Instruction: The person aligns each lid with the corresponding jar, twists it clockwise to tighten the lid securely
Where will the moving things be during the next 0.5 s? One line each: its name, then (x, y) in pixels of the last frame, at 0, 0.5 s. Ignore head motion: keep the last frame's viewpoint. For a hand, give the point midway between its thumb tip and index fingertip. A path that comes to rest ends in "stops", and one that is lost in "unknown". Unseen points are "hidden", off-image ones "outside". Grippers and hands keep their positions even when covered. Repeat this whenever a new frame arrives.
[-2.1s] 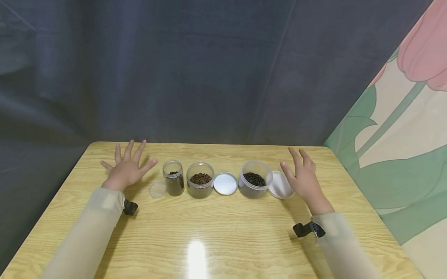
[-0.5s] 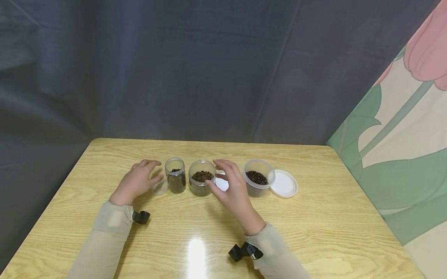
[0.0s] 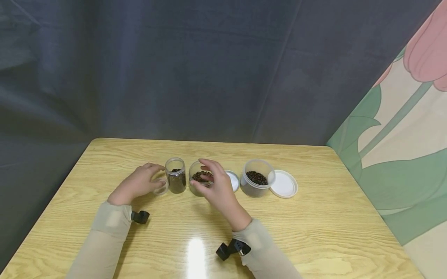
left hand: (171, 175) (172, 184)
right hand: (200, 171) (190, 170)

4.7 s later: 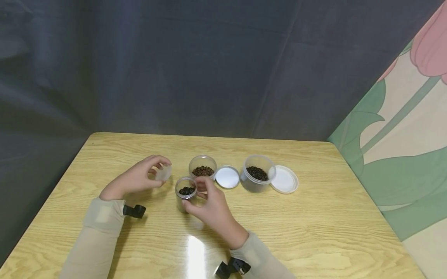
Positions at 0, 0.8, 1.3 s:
small translucent plastic lid: (163, 173) (173, 174) (180, 175)
left hand: (173, 173) (182, 173) (185, 176)

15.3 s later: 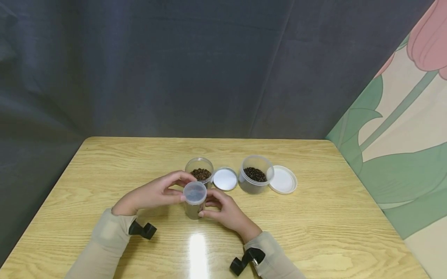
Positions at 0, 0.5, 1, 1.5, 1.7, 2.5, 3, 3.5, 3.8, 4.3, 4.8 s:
tall narrow clear jar of dark beans: (195, 206) (195, 206) (195, 206) (195, 206) (195, 206) (195, 206) (194, 207) (191, 208) (186, 205) (176, 198) (169, 189)
small translucent plastic lid: (195, 192) (194, 192) (194, 192) (194, 192) (194, 192) (195, 192) (194, 193) (191, 194) (185, 191) (174, 184) (165, 176)
left hand: (197, 190) (195, 190) (196, 190) (196, 192) (197, 192) (197, 191) (197, 192) (193, 195) (187, 191) (175, 183) (167, 173)
right hand: (204, 204) (204, 204) (204, 204) (204, 204) (204, 204) (204, 204) (204, 205) (201, 207) (195, 204) (184, 197) (178, 191)

